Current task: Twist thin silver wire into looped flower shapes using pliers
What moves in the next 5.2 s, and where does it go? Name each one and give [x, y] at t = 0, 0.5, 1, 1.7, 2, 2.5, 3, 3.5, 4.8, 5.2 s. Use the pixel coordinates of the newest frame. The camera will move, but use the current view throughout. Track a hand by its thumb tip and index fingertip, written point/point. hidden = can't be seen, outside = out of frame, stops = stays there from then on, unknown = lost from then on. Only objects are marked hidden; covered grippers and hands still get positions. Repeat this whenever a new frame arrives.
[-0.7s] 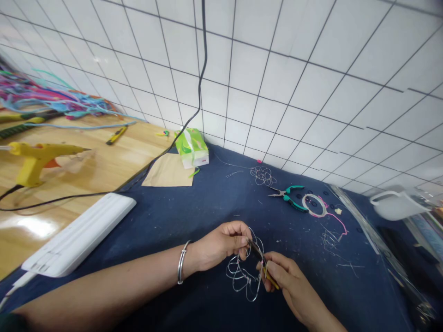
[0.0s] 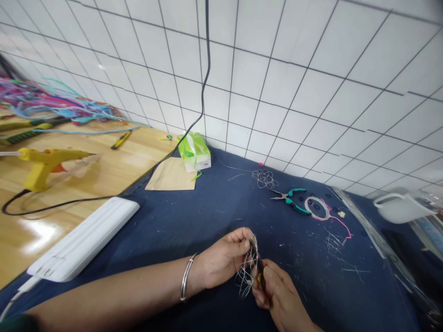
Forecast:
looped silver wire flower: [247, 267] [244, 266] [247, 241] [240, 260] [246, 253] [251, 249] [254, 245] [254, 243] stops
yellow-handled pliers: [260, 269] [261, 266] [286, 250] [299, 245] stops
left hand: [253, 243]/[251, 244] [253, 244]/[251, 244] [245, 227]/[245, 227] [249, 234]/[249, 234] [249, 241]/[250, 232] [245, 244]/[247, 247] [243, 235]/[249, 239] [247, 236]/[250, 230] [246, 238]/[252, 229] [248, 238]/[253, 233]
right hand: [265, 266]/[254, 278] [265, 266]/[256, 277] [281, 256]/[283, 240] [253, 248]/[246, 247] [258, 246]/[254, 243] [260, 245]/[257, 241] [264, 244]/[260, 239] [265, 250]/[257, 243] [269, 239]/[264, 236] [271, 236]/[266, 235]

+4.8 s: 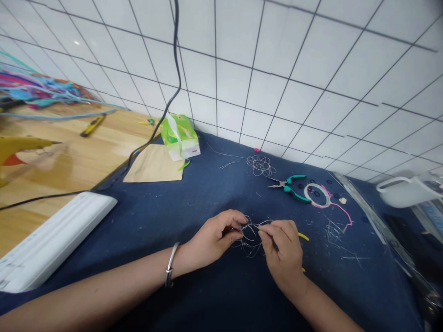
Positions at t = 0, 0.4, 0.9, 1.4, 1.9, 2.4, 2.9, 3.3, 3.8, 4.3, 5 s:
left hand: [239, 234]/[246, 224] [240, 234]/[247, 228] [239, 228]/[242, 227] [240, 234]/[243, 229] [240, 234]/[243, 240] [239, 225]/[240, 228] [239, 229]/[239, 228] [238, 230]/[240, 229] [238, 232]/[241, 233] [240, 227]/[237, 224] [241, 226]/[238, 222]
right hand: [265, 234]/[259, 231] [267, 232]/[262, 229] [261, 240]/[254, 233] [257, 241]/[255, 235] [259, 239]/[255, 238] [257, 242]/[253, 237] [256, 244]/[253, 239] [259, 239]/[251, 227] [264, 235]/[253, 230] [260, 235]/[256, 230] [262, 230]/[271, 211]

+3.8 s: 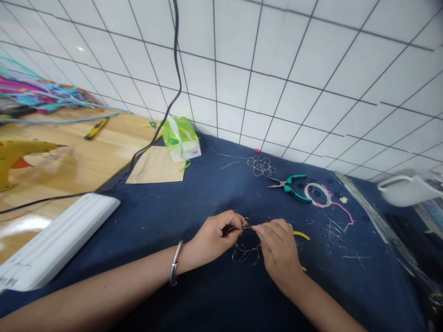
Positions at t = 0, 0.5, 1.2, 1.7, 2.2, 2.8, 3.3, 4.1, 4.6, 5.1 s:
looped silver wire flower: [247, 240] [246, 236] [248, 236] [252, 236] [253, 236] [252, 240] [250, 247] [247, 249] [249, 241] [251, 241]
left hand: [239, 231]/[241, 232] [240, 226]/[238, 223] [242, 225]/[238, 221] [245, 227]/[241, 225] [248, 231]/[245, 223] [251, 231]/[246, 230] [251, 237]/[245, 232] [246, 239]/[245, 237] [247, 228]/[241, 226] [249, 230]/[242, 227]
right hand: [264, 234]/[253, 229] [261, 234]/[256, 229] [263, 229]/[272, 210] [259, 235]/[256, 231] [260, 234]/[257, 239] [256, 235]/[257, 245] [251, 244]/[257, 253] [251, 245]/[254, 253] [253, 242]/[250, 236] [255, 239]/[255, 245]

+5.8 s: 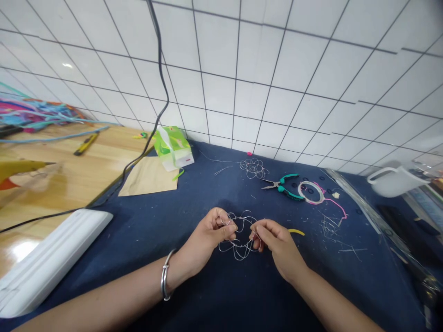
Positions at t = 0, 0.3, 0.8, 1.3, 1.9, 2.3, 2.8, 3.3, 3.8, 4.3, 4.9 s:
looped silver wire flower: [241, 236] [242, 236] [242, 235] [238, 230] [237, 229] [237, 230] [239, 229] [237, 228] [239, 232] [246, 229] [267, 205]
left hand: [236, 226]/[229, 223] [237, 227]/[230, 224] [236, 225]/[231, 223] [229, 217]/[226, 216] [230, 217]/[227, 217] [230, 218]/[228, 219] [229, 218]/[227, 218] [228, 217]/[226, 216] [232, 221]/[228, 220] [233, 226]/[233, 219] unknown
right hand: [259, 226]/[253, 230] [260, 226]/[255, 232] [263, 227]/[260, 233] [261, 228]/[259, 236] [260, 225]/[257, 232] [259, 226]/[257, 235] [264, 226]/[259, 233] [259, 229]/[259, 233] [258, 228]/[257, 232] [266, 221]/[261, 227] [289, 204]/[288, 204]

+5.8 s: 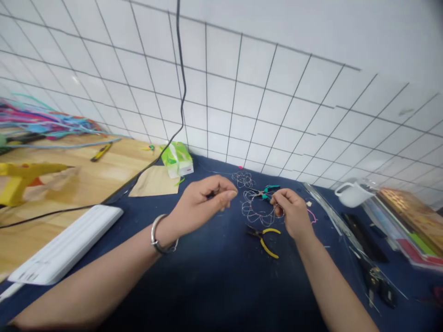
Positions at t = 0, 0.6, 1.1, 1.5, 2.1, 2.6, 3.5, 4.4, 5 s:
looped silver wire flower: [259, 208] [265, 171] [260, 175] [255, 176] [254, 177] [249, 177] [252, 178] [253, 178] [249, 181]
left hand: [233, 195]/[235, 194] [242, 169]/[244, 173] [257, 185]/[255, 187] [255, 186]/[255, 188] [255, 187]/[252, 189] [252, 185]/[251, 187] [253, 186]/[251, 187] [250, 186]/[250, 184] [247, 181]/[246, 185]
right hand: [279, 194]/[276, 199] [290, 160]/[286, 165] [283, 167]/[280, 170] [278, 169]/[274, 172] [273, 170]/[269, 173] [261, 177]/[261, 176] [260, 181]/[260, 178] [262, 183]/[260, 178] [257, 182]/[258, 178]

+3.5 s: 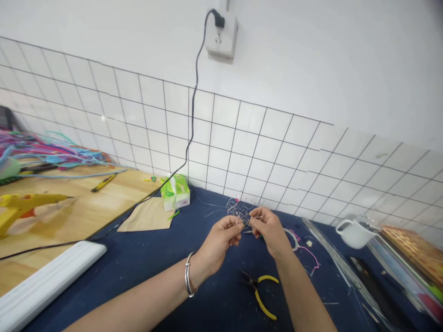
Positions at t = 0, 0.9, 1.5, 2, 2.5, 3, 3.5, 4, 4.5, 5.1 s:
looped silver wire flower: [244, 216] [245, 216] [241, 219] [241, 220] [239, 220] [238, 219] [237, 219] [235, 222] [234, 227] [235, 230]
left hand: [244, 225]/[243, 226] [242, 225]/[243, 222] [239, 220]/[238, 223] [234, 214]/[233, 219] [231, 213]/[231, 218] [230, 211]/[229, 215] [230, 209]/[229, 212] [228, 207]/[229, 211] [234, 217]/[236, 204] [235, 216]/[239, 210]
right hand: [252, 220]/[252, 215] [254, 221]/[253, 215] [249, 220]/[250, 216] [250, 220]/[250, 216] [250, 222]/[250, 218] [250, 222]/[250, 218] [249, 224]/[248, 220] [247, 227]/[246, 223] stops

